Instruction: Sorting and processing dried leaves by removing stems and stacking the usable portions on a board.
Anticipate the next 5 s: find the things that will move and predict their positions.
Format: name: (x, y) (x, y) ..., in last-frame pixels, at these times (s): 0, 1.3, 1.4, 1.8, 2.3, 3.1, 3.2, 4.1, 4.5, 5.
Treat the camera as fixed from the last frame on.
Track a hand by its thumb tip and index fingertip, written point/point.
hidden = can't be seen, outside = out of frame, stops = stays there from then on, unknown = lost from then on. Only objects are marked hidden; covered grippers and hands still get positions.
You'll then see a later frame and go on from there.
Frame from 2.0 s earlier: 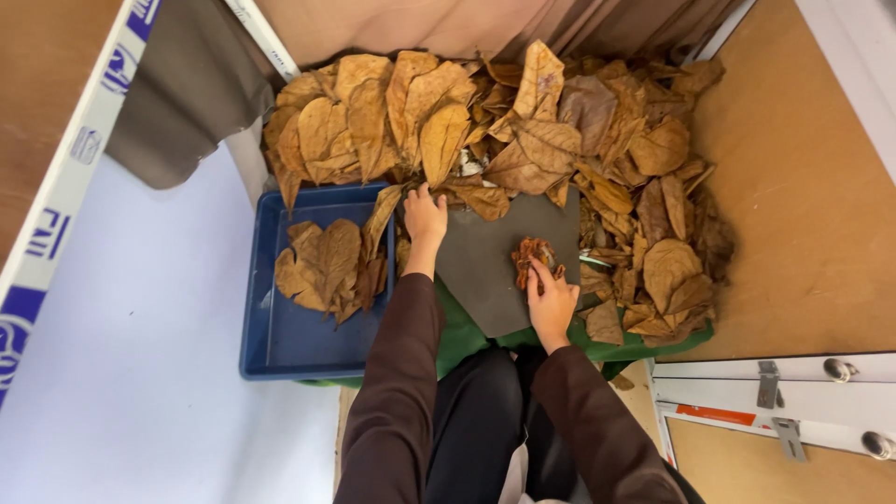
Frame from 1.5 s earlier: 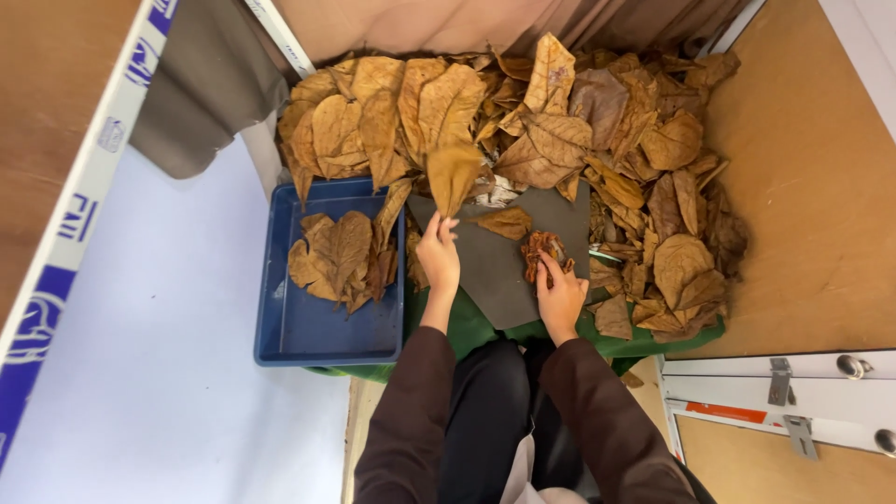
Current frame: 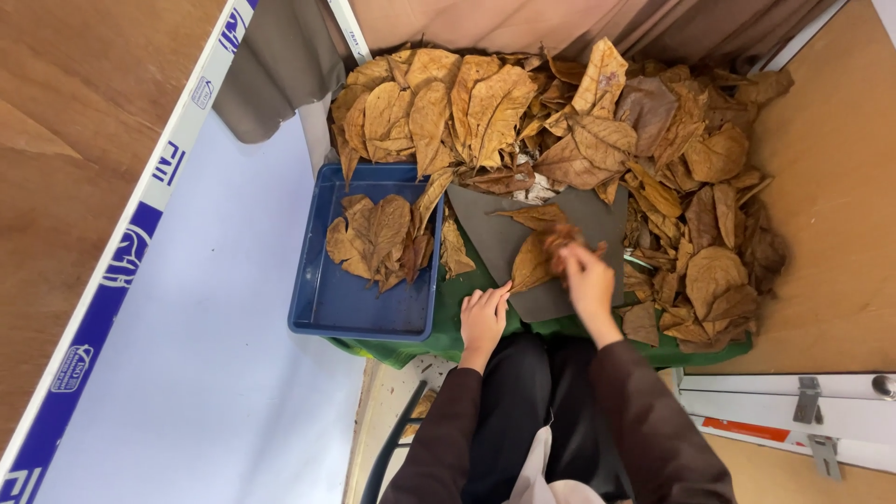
crumpled orange-brown rag: (564, 246) (578, 233) (527, 264) (560, 235) (563, 250) (571, 227) (563, 229) (515, 274) (579, 233) (554, 246)
golden teardrop-shaped leaf: (535, 262) (539, 262) (552, 253) (534, 261) (533, 257) (538, 253) (535, 254) (550, 249) (537, 255) (554, 232)
left hand: (506, 294)/(511, 287) (503, 291)/(506, 280) (502, 291)/(503, 278) (502, 289)/(505, 274) (503, 290)/(507, 276) (500, 289)/(506, 274) (501, 288)/(507, 274) (501, 290)/(503, 291) (494, 289)/(503, 275) (504, 272)/(512, 263)
right hand: (561, 256)/(561, 250) (574, 239)/(583, 226) (522, 272)/(532, 249) (555, 236)/(560, 238) (557, 255)/(563, 262) (572, 228)/(576, 229) (565, 231)/(563, 231) (512, 287)/(516, 270) (579, 231)/(586, 230) (544, 258)/(549, 241)

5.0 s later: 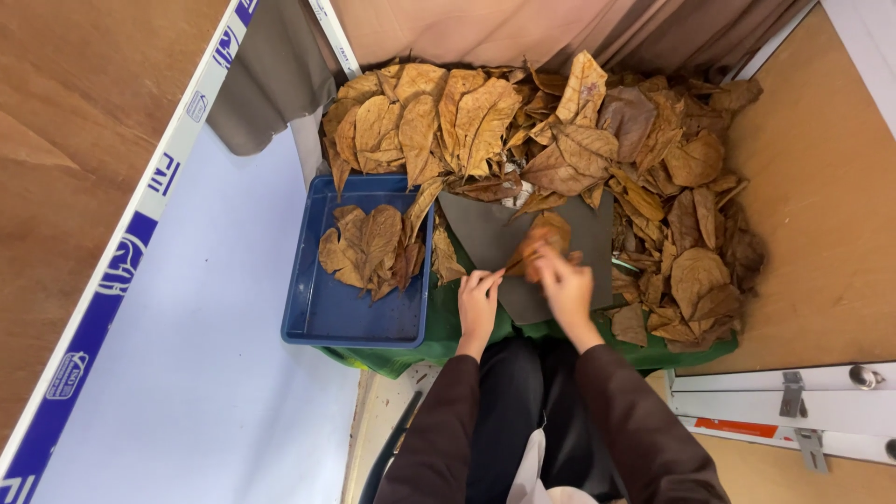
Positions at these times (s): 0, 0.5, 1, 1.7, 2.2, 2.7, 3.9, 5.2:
crumpled orange-brown rag: (543, 252) (561, 231) (544, 248) (541, 259) (510, 274) (561, 218) (583, 241) (578, 247)
golden teardrop-shaped leaf: (543, 238) (532, 248) (538, 241) (543, 238) (549, 245) (532, 250) (536, 240) (476, 218)
left hand: (496, 279)/(504, 269) (495, 279)/(497, 269) (495, 281)/(500, 273) (495, 281)/(500, 273) (492, 282)/(493, 278) (496, 279)/(501, 272) (499, 279)/(503, 273) (436, 283)/(441, 274)
right hand: (534, 263)/(539, 247) (559, 234)/(566, 233) (537, 255)/(541, 250) (536, 262)/(537, 247) (507, 286)/(502, 269) (557, 224)/(560, 221) (579, 249)/(581, 240) (577, 257)/(582, 246)

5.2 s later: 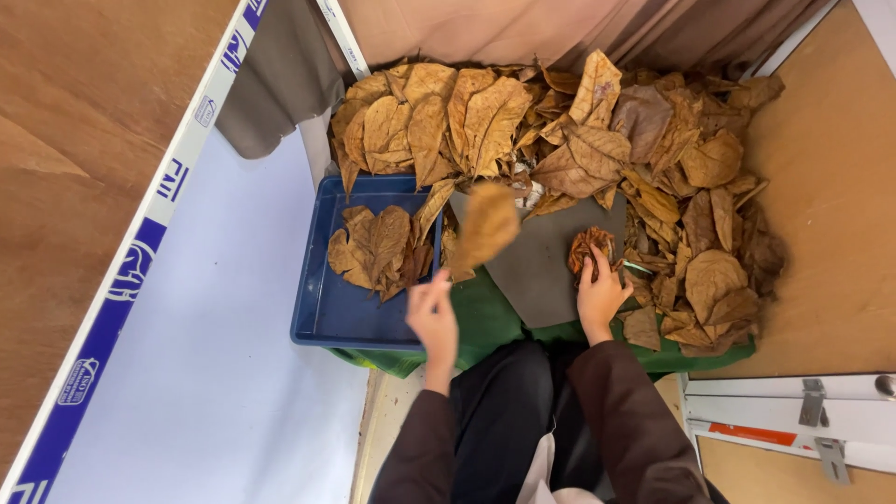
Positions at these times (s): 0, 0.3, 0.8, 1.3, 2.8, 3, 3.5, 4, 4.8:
crumpled orange-brown rag: (589, 249) (590, 250) (589, 251) (592, 251) (595, 245) (528, 280) (552, 240) (578, 237) (569, 247)
golden teardrop-shaped leaf: (484, 227) (385, 235) (349, 264) stops
small tan leaf: (552, 204) (552, 204) (552, 204) (552, 204) (553, 266) (558, 262) (539, 268) (550, 263) (543, 265)
long narrow folded leaf: (433, 207) (433, 207) (417, 210) (379, 210) stops
left hand: (444, 285)/(450, 277) (382, 283)/(375, 278) (438, 241)/(417, 234) (484, 227)/(482, 215) (512, 296)/(508, 299) stops
right hand: (589, 259)/(594, 248) (587, 259)/(592, 247) (587, 259)/(591, 247) (589, 260)/(592, 248) (589, 248)/(590, 247) (526, 289)/(530, 289) (551, 248)/(551, 250) (575, 242)/(578, 245) (567, 257)/(565, 246)

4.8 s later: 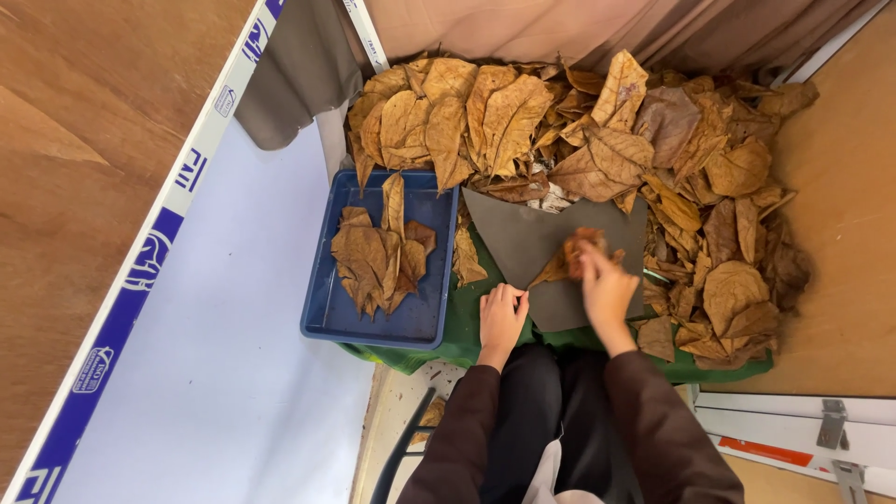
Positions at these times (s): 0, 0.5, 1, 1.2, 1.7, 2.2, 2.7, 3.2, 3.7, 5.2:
crumpled orange-brown rag: (585, 249) (599, 253) (576, 240) (580, 236) (597, 241) (552, 263) (619, 250) (582, 245) (544, 277) (596, 242)
small tan leaf: (557, 266) (560, 262) (558, 264) (559, 263) (563, 261) (571, 251) (555, 251) (553, 256) (566, 253) (563, 263)
right hand: (582, 259)/(581, 248) (598, 257)/(596, 252) (574, 246)/(575, 244) (581, 238)/(579, 235) (599, 245)/(598, 246) (553, 273)/(550, 267) (622, 254)/(627, 243) (576, 251)/(579, 246) (545, 288)/(542, 282) (599, 250)/(598, 251)

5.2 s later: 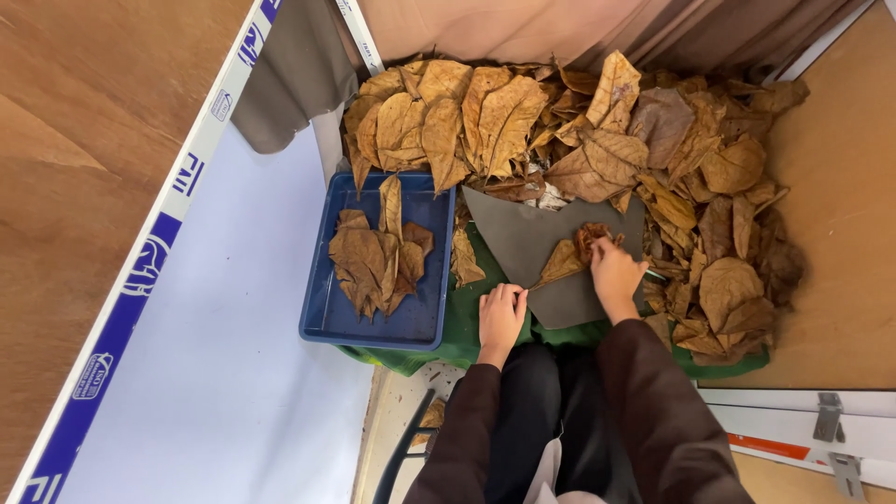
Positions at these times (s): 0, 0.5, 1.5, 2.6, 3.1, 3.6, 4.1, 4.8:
crumpled orange-brown rag: (594, 241) (551, 269) (568, 259) (593, 235) (597, 233) (597, 235) (658, 262) (574, 273)
small tan leaf: (561, 262) (570, 258) (550, 273) (371, 247) (364, 250) stops
large brown leaf: (580, 176) (580, 176) (580, 176) (580, 176) (580, 176) (580, 176) (583, 292) (586, 251)
left hand: (525, 292)/(519, 295) (526, 294)/(520, 296) (525, 294)/(520, 296) (390, 275)/(359, 267) (562, 219)/(563, 206) (582, 204)/(582, 190) (555, 304)/(557, 304) (604, 274)/(560, 251)
right hand: (597, 249)/(595, 249) (556, 282)/(549, 270) (570, 271)/(567, 267) (594, 242)/(593, 234) (594, 242)/(596, 231) (600, 241)/(598, 234) (671, 263)/(679, 257) (586, 290)/(607, 231)

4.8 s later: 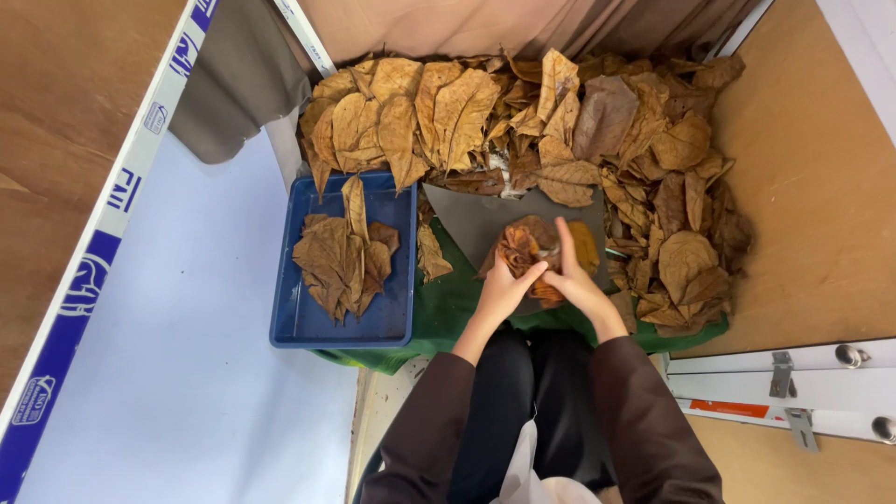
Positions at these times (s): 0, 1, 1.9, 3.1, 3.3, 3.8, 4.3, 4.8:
crumpled orange-brown rag: (529, 258) (477, 264) (456, 237) (525, 255) (519, 253) (518, 247) (462, 229) (496, 229)
large brown leaf: (539, 235) (510, 250) (500, 256) (488, 243) (491, 242) (485, 249) (501, 261) (513, 261)
left hand: (555, 256)/(516, 237) (485, 250)/(454, 241) (460, 241)/(450, 229) (518, 262)/(509, 246) (515, 260)/(506, 242) (512, 252)/(502, 237) (463, 232)/(450, 221) (494, 234)/(485, 225)
right hand: (542, 273)/(558, 214) (540, 281)/(534, 259) (543, 273)/(542, 271) (540, 273)/(546, 279) (542, 275)/(545, 282) (536, 274)/(542, 288) (539, 277)/(546, 294) (539, 281)/(549, 295)

